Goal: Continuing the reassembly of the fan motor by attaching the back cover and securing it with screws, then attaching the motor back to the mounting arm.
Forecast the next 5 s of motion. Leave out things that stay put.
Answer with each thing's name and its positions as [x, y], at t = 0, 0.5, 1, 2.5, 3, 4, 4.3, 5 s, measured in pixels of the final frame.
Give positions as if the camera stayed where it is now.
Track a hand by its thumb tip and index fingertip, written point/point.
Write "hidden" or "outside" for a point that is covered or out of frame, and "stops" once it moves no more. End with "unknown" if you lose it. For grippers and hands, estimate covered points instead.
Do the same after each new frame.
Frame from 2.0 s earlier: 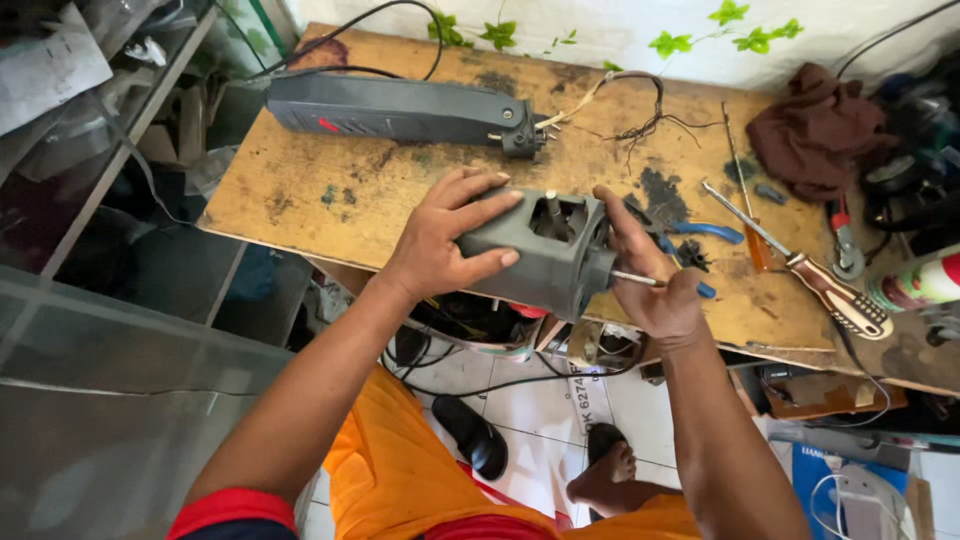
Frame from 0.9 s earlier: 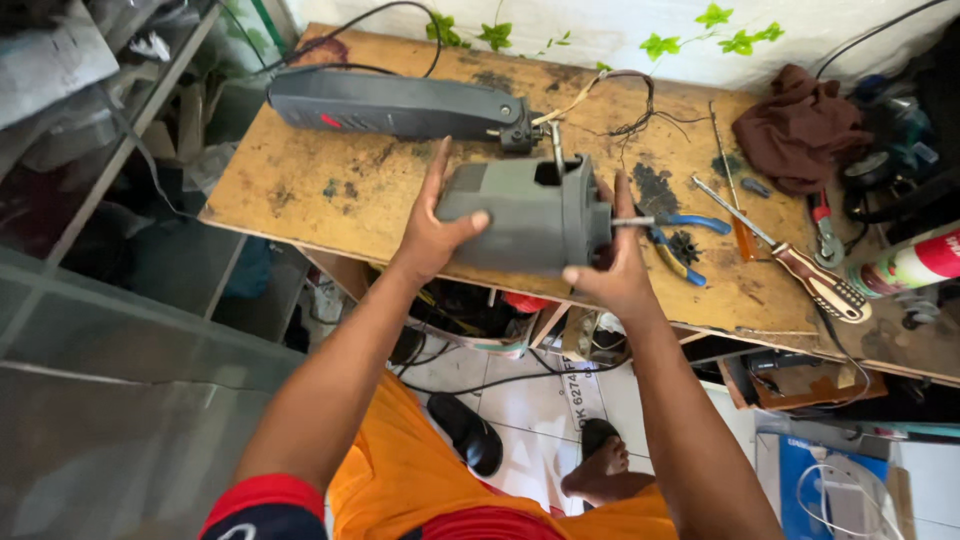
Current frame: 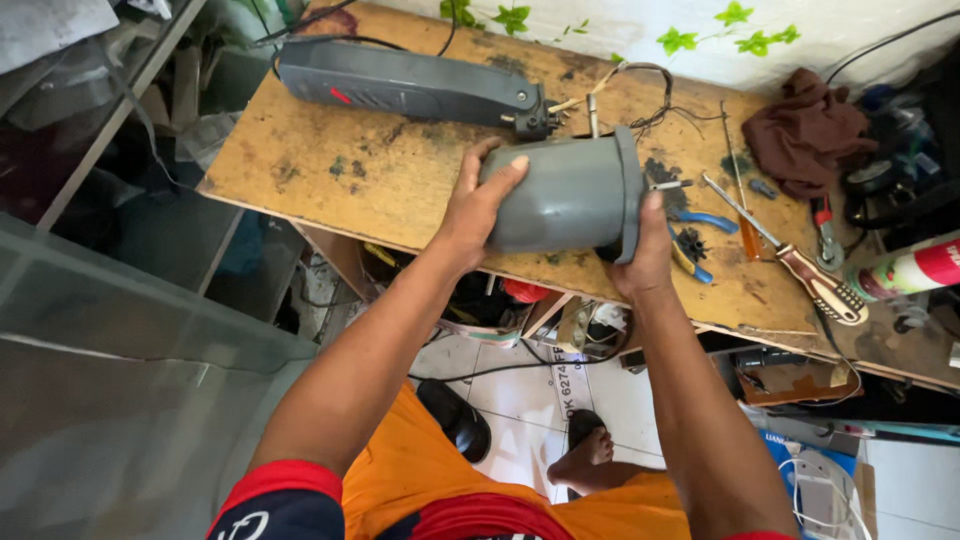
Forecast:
gray fan motor with back cover: [564, 195] [568, 212] [579, 215] [569, 223] [572, 199] [554, 213] [557, 200] [552, 179]
left hand: [534, 166]/[504, 143] [520, 213]/[503, 170] [514, 206]/[525, 158] [600, 167]/[546, 140] [629, 269]/[520, 146] [537, 200]/[549, 116] [537, 259]/[501, 140] [516, 201]/[509, 135]
right hand: [651, 199]/[623, 181] [685, 198]/[638, 177] [681, 206]/[645, 175] [647, 223]/[633, 174] [639, 215]/[637, 177] [593, 184]/[556, 135] [613, 153]/[560, 158] [586, 240]/[579, 203]

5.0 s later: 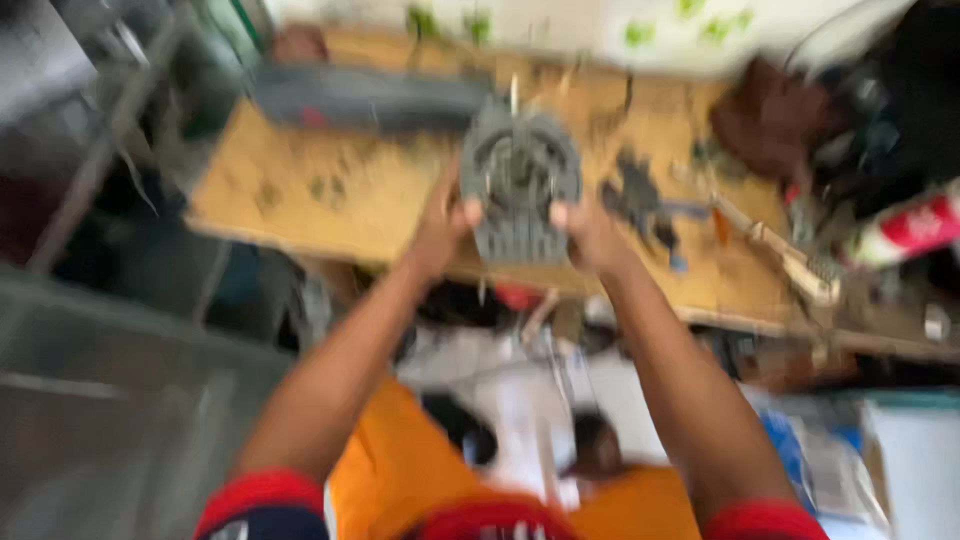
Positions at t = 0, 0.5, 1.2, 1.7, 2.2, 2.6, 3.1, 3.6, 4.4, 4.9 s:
gray fan motor with back cover: [519, 183] [534, 208] [530, 216] [556, 195] [611, 194] [631, 193] [615, 200] [620, 232] [639, 230] [614, 237]
long gray fan mounting arm with cord: [372, 99] [372, 99] [372, 99] [372, 99] [372, 99] [385, 102] stops
left hand: [486, 208]/[476, 144] [497, 191]/[504, 154] [494, 185]/[503, 159] [511, 162]/[508, 173] [495, 168]/[497, 152] [471, 144]/[494, 73] [467, 151]/[499, 101] [586, 224]/[564, 186] [477, 155]/[494, 108] [462, 148]/[475, 108]
right hand: [556, 238]/[549, 203] [581, 152]/[530, 167] [581, 159]/[542, 167] [533, 272]/[650, 185] [655, 227]/[679, 215] [677, 242]/[669, 209] [664, 244]/[660, 215] [678, 237]/[638, 221] [695, 245]/[655, 215] [667, 246]/[645, 203]

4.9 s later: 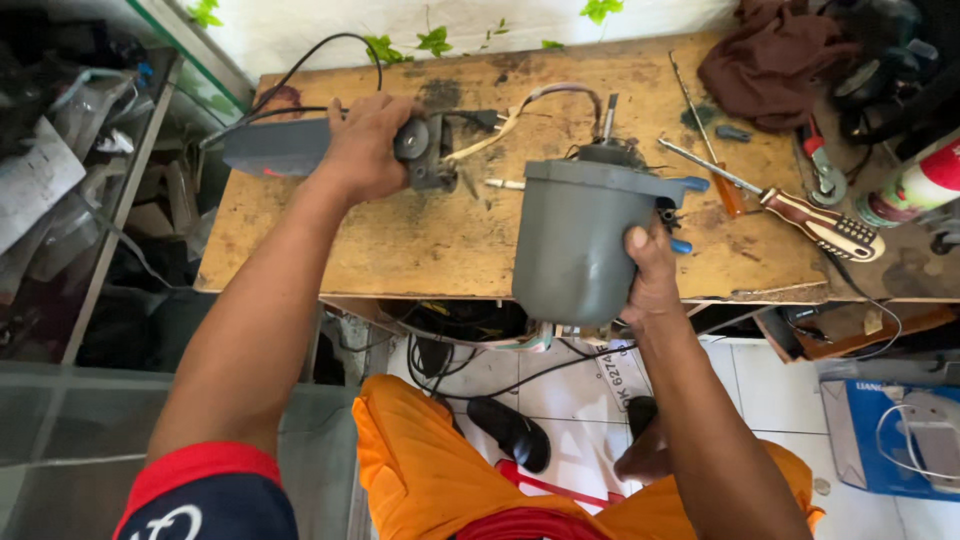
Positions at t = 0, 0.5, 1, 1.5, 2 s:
gray fan motor with back cover: [582, 240] [557, 241] [559, 235] [558, 232] [552, 243]
left hand: [419, 174]/[424, 131] [435, 194]/[436, 144] [421, 190]/[438, 152] [423, 187]/[436, 138] [426, 222]/[433, 159]
right hand: [634, 244]/[615, 195] [599, 241]/[595, 203] [603, 231]/[585, 193] [602, 227]/[580, 194] [589, 228]/[589, 191]

